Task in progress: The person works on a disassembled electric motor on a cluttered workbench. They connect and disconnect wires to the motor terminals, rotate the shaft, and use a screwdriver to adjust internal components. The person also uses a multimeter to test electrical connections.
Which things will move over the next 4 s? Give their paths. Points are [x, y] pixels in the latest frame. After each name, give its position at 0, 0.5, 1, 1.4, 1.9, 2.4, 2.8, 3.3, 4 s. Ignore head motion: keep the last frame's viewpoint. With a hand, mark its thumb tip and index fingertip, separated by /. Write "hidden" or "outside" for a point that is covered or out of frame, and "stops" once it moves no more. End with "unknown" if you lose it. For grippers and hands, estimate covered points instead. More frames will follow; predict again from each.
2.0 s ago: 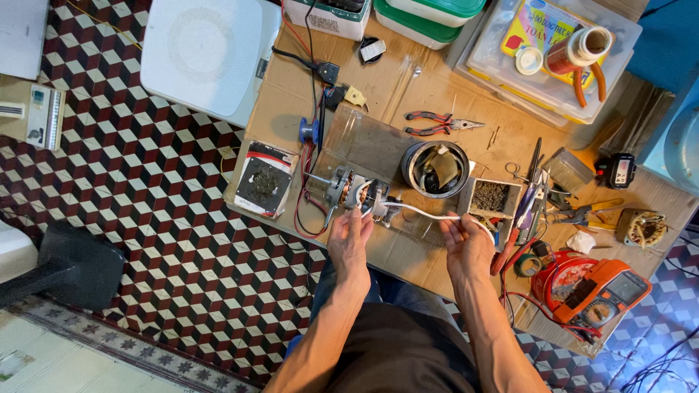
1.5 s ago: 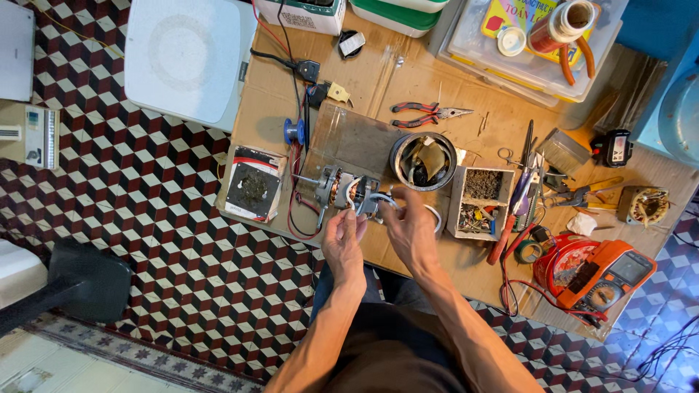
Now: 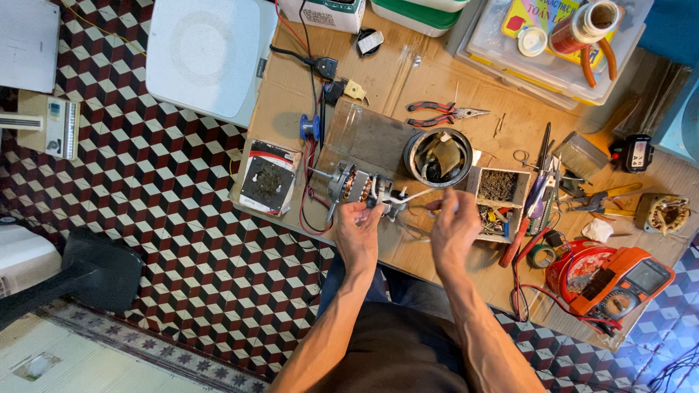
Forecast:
grey electric fan motor: [360, 189] [359, 186] [357, 187] [359, 190] [364, 196] [391, 226] [394, 233] [391, 241] [390, 254]
white motor cable: [413, 196] [434, 232] [429, 210] [433, 212] [436, 214] [462, 229] [473, 240] [477, 244] [468, 250]
left hand: [383, 207]/[365, 207] [376, 206]/[363, 203] [324, 214]/[338, 146] [332, 211]/[353, 158] [337, 219]/[360, 171] [362, 261]/[394, 199] [356, 271]/[394, 204] [352, 271]/[388, 212] [346, 281]/[389, 225]
right hand: [449, 189]/[443, 195] [466, 257]/[478, 234] [384, 220]/[397, 210] [395, 202]/[397, 196] [401, 202]/[407, 200] [445, 236]/[441, 228] [438, 250]/[451, 237] [434, 252]/[450, 248] [418, 277]/[448, 248]

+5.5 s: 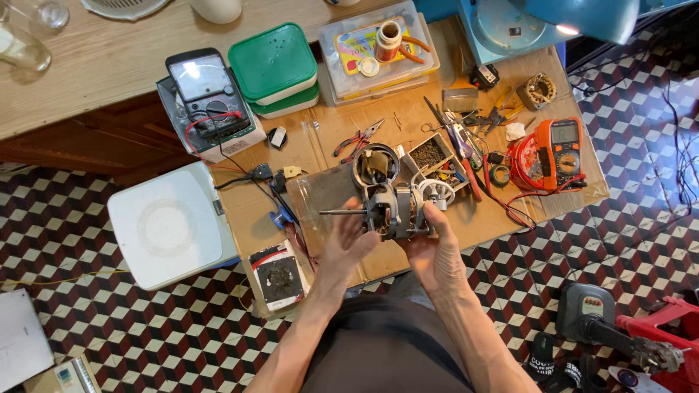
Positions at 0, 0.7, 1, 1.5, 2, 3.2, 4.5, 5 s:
grey electric fan motor: [395, 212] [424, 187] [435, 183] [455, 189] [459, 190] [464, 185] [435, 189] [431, 187]
white motor cable: [436, 189] [452, 148] [471, 136] [498, 139] [500, 143] [493, 136] [465, 146] [460, 144]
left hand: [375, 236]/[353, 201] [456, 220]/[397, 171] [458, 207]/[415, 176] [455, 211]/[413, 165] [450, 211]/[416, 166] [482, 229]/[422, 164] [439, 196]/[410, 178] [436, 194]/[405, 176]
right hand: [430, 209]/[414, 201] [461, 178]/[439, 169] [470, 168]/[450, 155] [482, 196]/[479, 145] [488, 198]/[486, 148] [499, 205]/[477, 150] [459, 180]/[453, 164] [459, 178]/[450, 163]

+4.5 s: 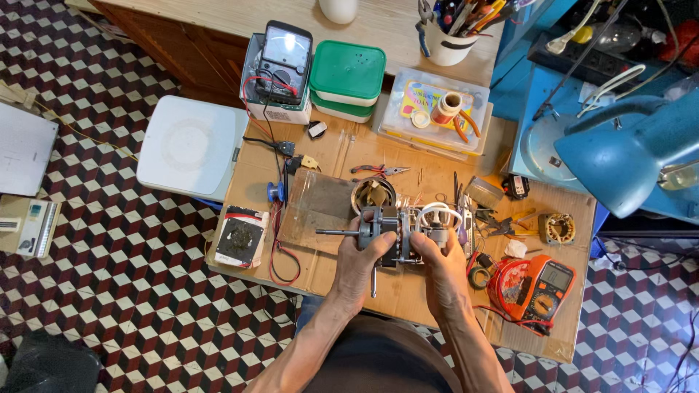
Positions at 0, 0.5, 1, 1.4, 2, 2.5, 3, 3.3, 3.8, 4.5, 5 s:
grey electric fan motor: [395, 234] [393, 231] [390, 229] [390, 226] [390, 221] [389, 220] [394, 222] [396, 225] [395, 228] [397, 234] [407, 237]
white motor cable: [439, 212] [436, 208] [436, 206] [442, 204] [455, 220] [449, 216] [455, 219] [463, 196] [429, 191] [436, 199] [445, 200]
left hand: [390, 237]/[381, 215] [389, 234]/[379, 210] [380, 225]/[377, 209] [382, 230]/[375, 205] [377, 230]/[376, 199] [376, 220]/[379, 203] [357, 207]/[383, 209] [363, 206]/[404, 210] [362, 216]/[406, 220] [362, 222]/[401, 224] [370, 224]/[398, 221]
right hand: [418, 237]/[425, 225] [419, 235]/[423, 223] [412, 231]/[418, 220] [417, 236]/[424, 213] [412, 249]/[429, 210] [407, 241]/[420, 209] [407, 224]/[426, 209] [448, 220]/[439, 209] [434, 257]/[436, 243] [435, 265]/[439, 250] [412, 269]/[416, 252]

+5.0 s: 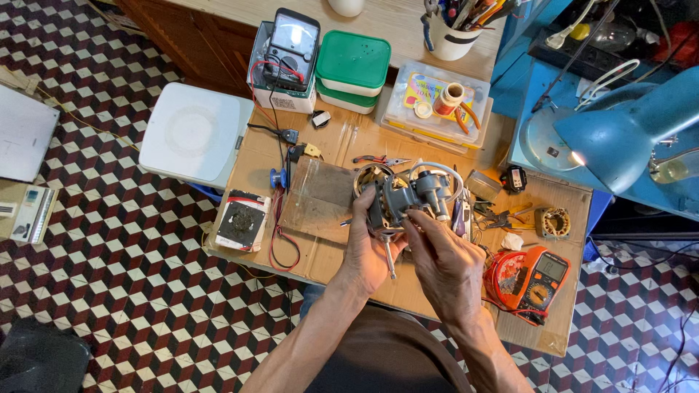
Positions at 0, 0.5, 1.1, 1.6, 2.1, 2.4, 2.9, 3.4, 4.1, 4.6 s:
grey electric fan motor: [403, 202] [398, 207] [405, 211] [391, 209] [391, 213] [391, 211] [391, 213] [396, 211] [398, 213] [406, 217]
white motor cable: [440, 169] [441, 177] [449, 194] [436, 189] [436, 206] [426, 201] [453, 200] [464, 201] [466, 218] [475, 222]
left hand: [367, 191]/[394, 191] [366, 198]/[388, 195] [393, 205]/[383, 192] [383, 204]/[373, 188] [391, 211]/[376, 191] [383, 210]/[376, 191] [390, 221]/[375, 189] [385, 213]/[378, 183] [395, 224]/[388, 184] [406, 228]/[393, 184]
right hand: [408, 229]/[412, 212] [406, 235]/[412, 225] [448, 206]/[437, 200] [457, 203]/[458, 196] [438, 212]/[448, 201] [439, 201]/[445, 198] [461, 199]/[471, 204] [433, 234]/[441, 201] [424, 245]/[441, 202] [431, 244]/[442, 196]

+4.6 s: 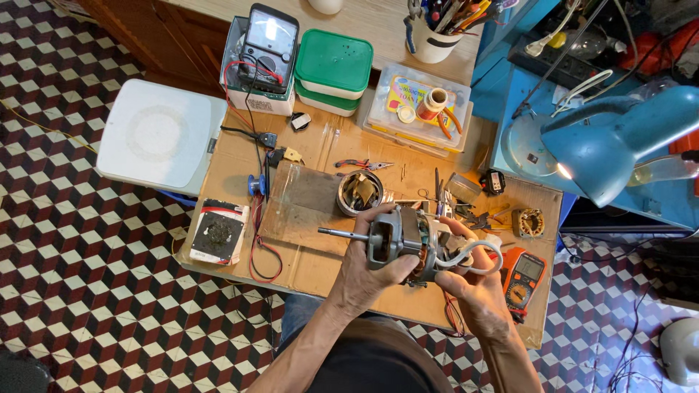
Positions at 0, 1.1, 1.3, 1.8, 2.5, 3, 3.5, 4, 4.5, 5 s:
grey electric fan motor: [408, 245] [374, 232] [370, 226] [363, 193] [374, 195] [375, 197] [360, 171] [357, 170] [366, 175] [374, 144]
white motor cable: [479, 249] [409, 217] [425, 207] [381, 245] [392, 235] [420, 227] [437, 263] [462, 269] [416, 223] [422, 182]
left hand: [412, 261]/[393, 210] [347, 209]/[378, 214] [341, 199]/[359, 209] [348, 182]/[358, 184] [365, 189]/[361, 169] [367, 192]/[360, 168] [352, 164]/[356, 154] [348, 158]/[350, 151] [362, 164]/[359, 149] [362, 125]/[368, 130]
right hand: [437, 274]/[442, 219] [412, 256]/[429, 225] [436, 241]/[439, 221] [378, 309]/[373, 296] [402, 249]/[393, 240] [439, 241]/[432, 231] [495, 314]/[494, 316] [513, 362]/[515, 364] [394, 275]/[422, 238] [381, 227]/[387, 216]

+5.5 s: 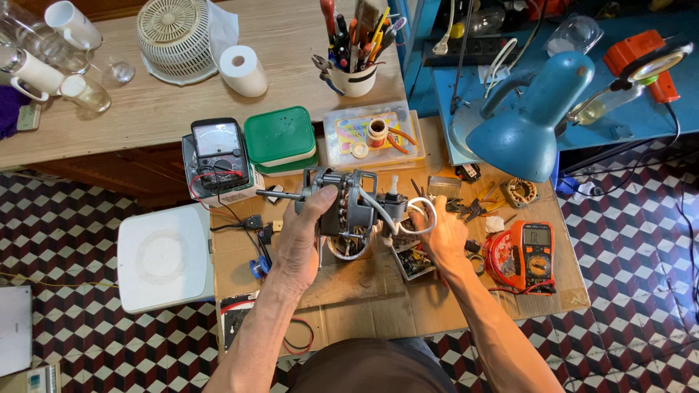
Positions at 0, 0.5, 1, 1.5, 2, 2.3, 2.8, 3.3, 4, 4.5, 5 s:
grey electric fan motor: [347, 204] [336, 207] [337, 214] [340, 218] [338, 219] [339, 221] [343, 221] [344, 221] [344, 221] [347, 219] [346, 233]
white motor cable: [410, 219] [447, 274] [467, 218] [428, 250] [387, 243] stops
left hand: [327, 195]/[337, 187] [326, 202]/[322, 180] [327, 221]/[323, 174] [334, 224]/[327, 184] [336, 225]/[331, 191] [339, 225]/[334, 192] [344, 223]/[340, 197] [346, 224]/[340, 198] [344, 224]/[339, 199] [349, 222]/[343, 197] [341, 227]/[341, 208]
right hand: [414, 213]/[433, 212] [396, 322]/[387, 327] [526, 191]/[533, 168] [430, 223]/[441, 210] [392, 224]/[390, 212] [398, 221]/[397, 210] [400, 215]/[394, 203] [393, 223]/[388, 209] [399, 217]/[393, 204] [384, 226]/[381, 218] [373, 227]/[371, 227]

